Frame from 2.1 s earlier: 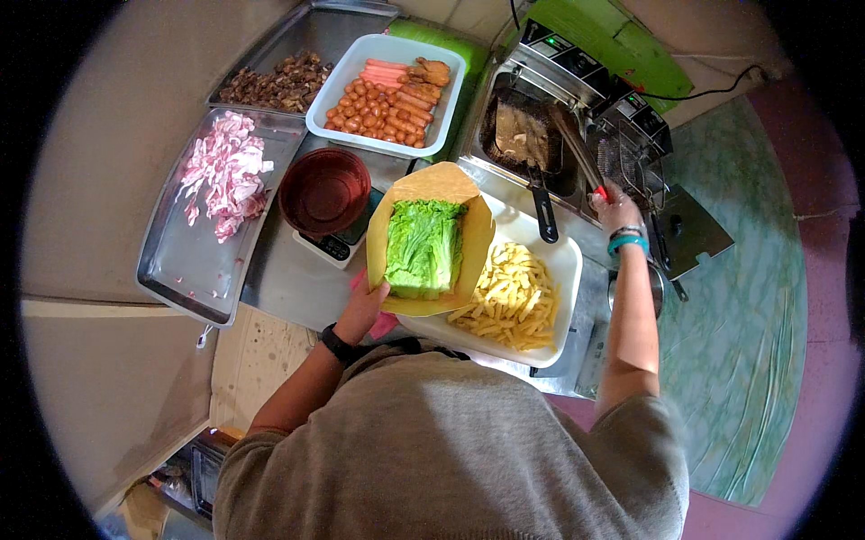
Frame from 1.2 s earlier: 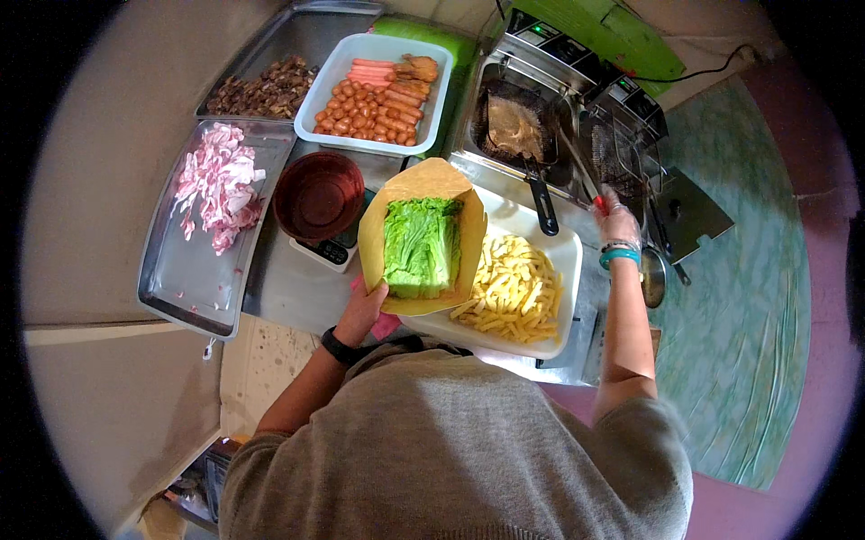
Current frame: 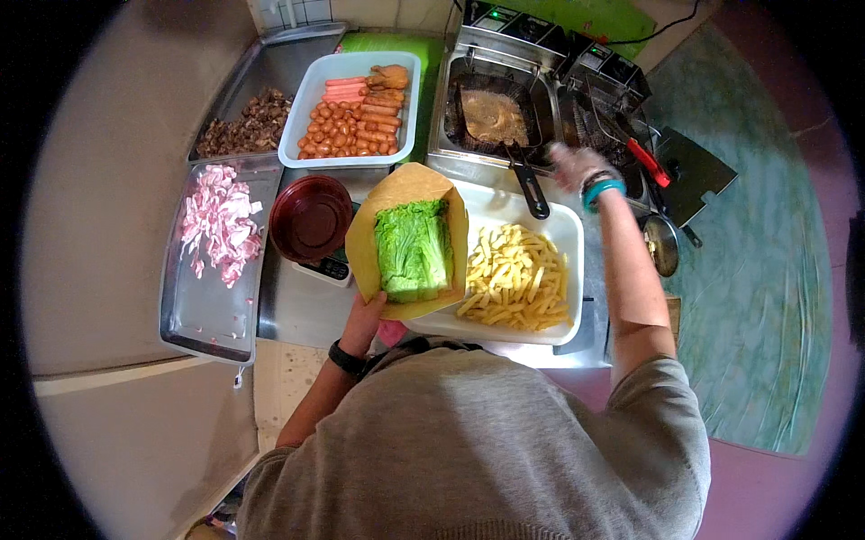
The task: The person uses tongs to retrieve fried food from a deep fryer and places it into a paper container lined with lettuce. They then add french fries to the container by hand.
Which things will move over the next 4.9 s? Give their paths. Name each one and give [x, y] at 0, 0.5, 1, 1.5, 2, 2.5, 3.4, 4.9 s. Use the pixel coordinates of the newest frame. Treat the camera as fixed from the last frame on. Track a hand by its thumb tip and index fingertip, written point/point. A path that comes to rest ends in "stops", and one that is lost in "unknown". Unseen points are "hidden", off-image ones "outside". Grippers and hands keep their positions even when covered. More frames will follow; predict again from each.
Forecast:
brown paper container lined with lettuce: [409, 244] [408, 244] [409, 243] [407, 243] [407, 240] [409, 241] [410, 240] [388, 156]
wire fryer basket with black handle: [493, 116] [510, 103] [513, 103] [514, 89] [518, 89] [503, 107] [493, 115] [493, 115]
clear plastic glove: [578, 167] [514, 225] [510, 233] [532, 222] [530, 223] [531, 202] [541, 255] [492, 282]
batch of fried meat pieces: [493, 117] [500, 104] [506, 104] [503, 92] [508, 91] [500, 114] [493, 118] [493, 118]
left hand: [383, 291]/[387, 279] [380, 293]/[383, 285] [382, 296]/[385, 284] [381, 294]/[385, 283] [381, 290]/[385, 283] [382, 291]/[387, 283] [384, 292]/[389, 281] [368, 209]/[373, 204]
right hand: [553, 156]/[559, 169] [501, 195]/[501, 197] [500, 207]/[498, 202] [519, 185]/[510, 183] [519, 189]/[507, 187] [519, 176]/[505, 178] [552, 227]/[535, 223] [486, 258]/[473, 244]

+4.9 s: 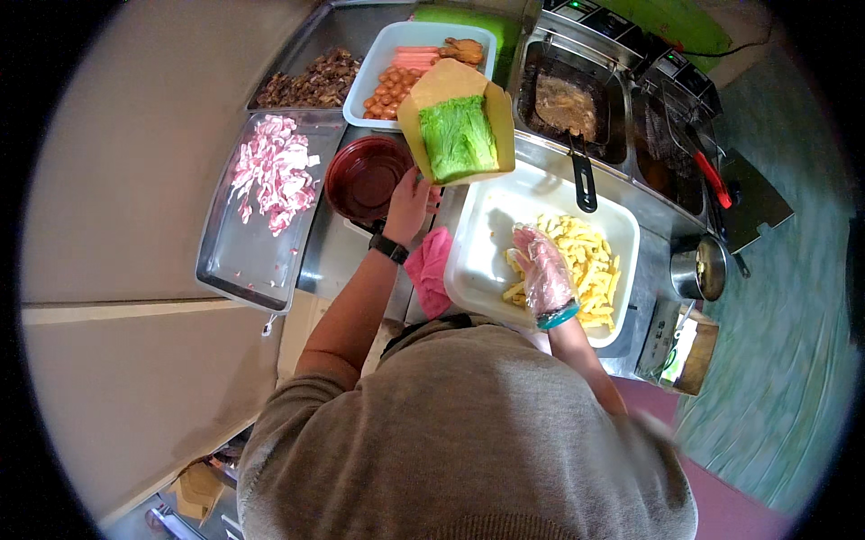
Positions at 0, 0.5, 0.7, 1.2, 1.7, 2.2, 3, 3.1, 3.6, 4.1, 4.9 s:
clear plastic glove: [542, 270] [534, 277] [525, 274] [525, 272] [502, 282] [499, 282] [499, 281] [500, 285] [505, 286] [491, 284] [470, 288]
left hand: [429, 177]/[433, 173] [419, 189]/[411, 175] [418, 175]/[412, 163] [452, 239]/[444, 219] [452, 260]/[454, 236] [446, 256]/[447, 252] [439, 256]/[436, 244] [455, 270]/[453, 255] [439, 250]/[436, 236] [430, 256]/[427, 244] [430, 260]/[425, 256]
right hand: [541, 245]/[529, 229] [532, 253]/[516, 237] [520, 250]/[503, 233] [528, 251]/[502, 230] [503, 262]/[471, 242] [497, 267]/[462, 250] [487, 281]/[462, 254] [479, 289]/[459, 263] [518, 273]/[468, 259] [522, 259]/[466, 254] [496, 280]/[458, 265]

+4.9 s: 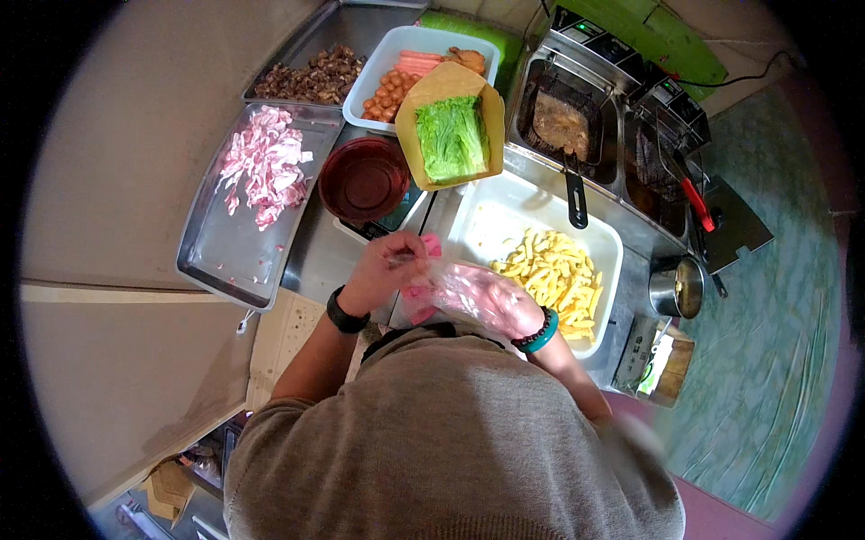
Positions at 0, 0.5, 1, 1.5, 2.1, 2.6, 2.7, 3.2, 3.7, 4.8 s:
clear plastic glove: [462, 296] [450, 252] [370, 189] [355, 187] stops
left hand: [426, 265]/[421, 261] [432, 265]/[437, 244] [316, 200]/[316, 196] [323, 183]/[289, 158] [486, 297]/[482, 290] [477, 298]/[473, 293] stops
right hand: [492, 288]/[455, 272] [527, 253]/[465, 235] [533, 261]/[488, 246] [528, 264]/[504, 251] [498, 295]/[502, 281] [486, 300]/[487, 289] stops

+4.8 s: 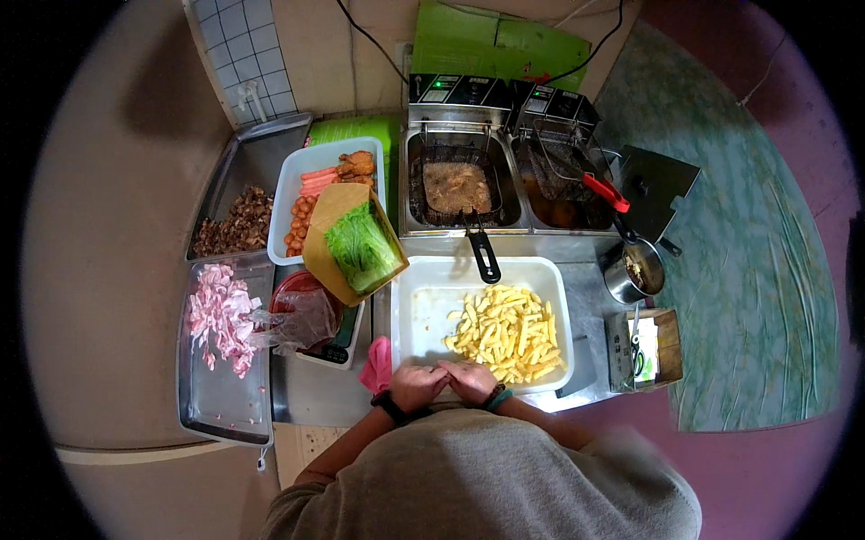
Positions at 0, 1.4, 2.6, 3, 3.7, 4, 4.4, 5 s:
right hand: [451, 375]/[443, 364] [484, 346]/[484, 338] [494, 341]/[494, 343] [492, 340]/[493, 341] [648, 274]/[651, 274] [632, 271]/[633, 272] [458, 357]/[456, 346] [432, 379]/[424, 361]

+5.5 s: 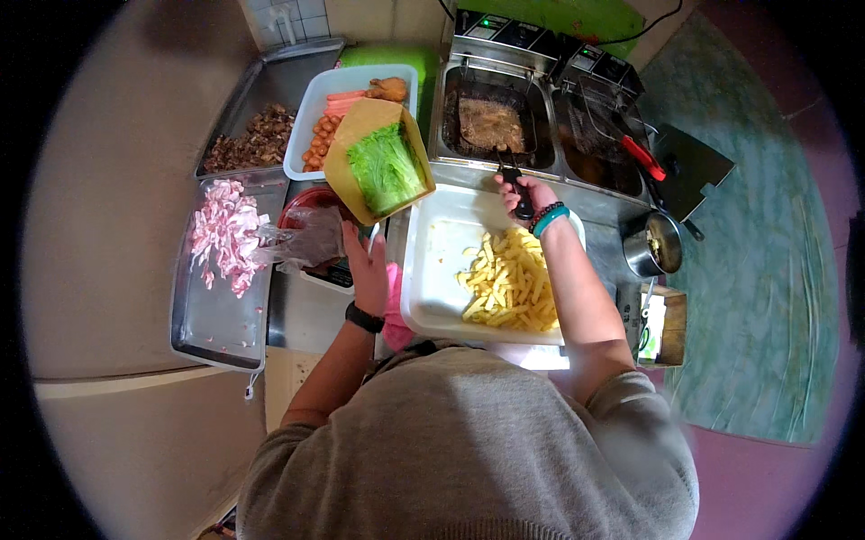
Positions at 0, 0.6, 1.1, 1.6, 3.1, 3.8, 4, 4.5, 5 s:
brown paper container lined with lettuce: [378, 161] [379, 156] [403, 209] [411, 204] [421, 212] stops
wire fryer basket with black handle: [492, 123] [495, 105] [505, 93] [504, 113] [497, 104] [502, 103] [495, 110] [503, 86] [461, 123]
batch of fried meat pieces: [491, 124] [488, 110] [496, 102] [500, 117] [487, 116] [492, 119] [486, 125] [493, 113] [482, 170]
left hand: [378, 236]/[356, 218] [362, 196]/[362, 191] [376, 254]/[380, 244] [391, 248]/[387, 234] [389, 247]/[395, 243] [389, 244]/[391, 231] [389, 244]/[390, 229] [393, 240]/[398, 232] [387, 236]/[393, 228]
right hand: [517, 173]/[501, 178] [517, 181]/[501, 181] [523, 191]/[508, 189] [520, 203]/[505, 202] [529, 207]/[511, 204] [522, 214]/[508, 209] [526, 206]/[511, 203] [529, 223]/[512, 217] [501, 267]/[507, 248]

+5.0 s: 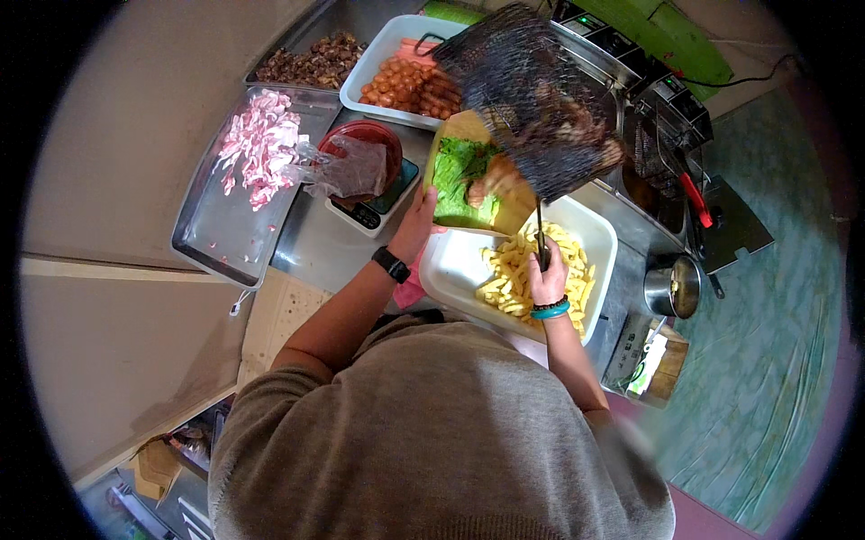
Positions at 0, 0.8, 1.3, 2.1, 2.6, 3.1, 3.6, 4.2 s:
brown paper container lined with lettuce: [474, 175] [479, 182] [480, 178] [452, 180] [466, 188] [460, 191] [457, 194] [457, 198]
metal tongs with red handle: [684, 178] [684, 178] [684, 178] [684, 178] [681, 171] [709, 162] [646, 126] [638, 93]
wire fryer basket with black handle: [534, 104] [530, 95] [589, 65] [582, 90] [590, 91] stops
batch of fried meat pieces: [541, 155] [475, 196] [473, 194] [464, 198] [465, 205] [460, 207] stops
left hand: [431, 187]/[437, 183] [418, 190]/[434, 189] [418, 193]/[436, 189] [407, 205]/[427, 202] [404, 200]/[423, 201] [406, 207]/[416, 203] [405, 207]/[414, 213] [402, 207]/[411, 212]
right hand: [531, 256]/[543, 239] [536, 263]/[537, 243] [591, 207]/[568, 184] [609, 153]/[577, 149] [680, 180]/[703, 171] [721, 198]/[727, 195] [690, 152]/[677, 126] [685, 122]/[676, 104]

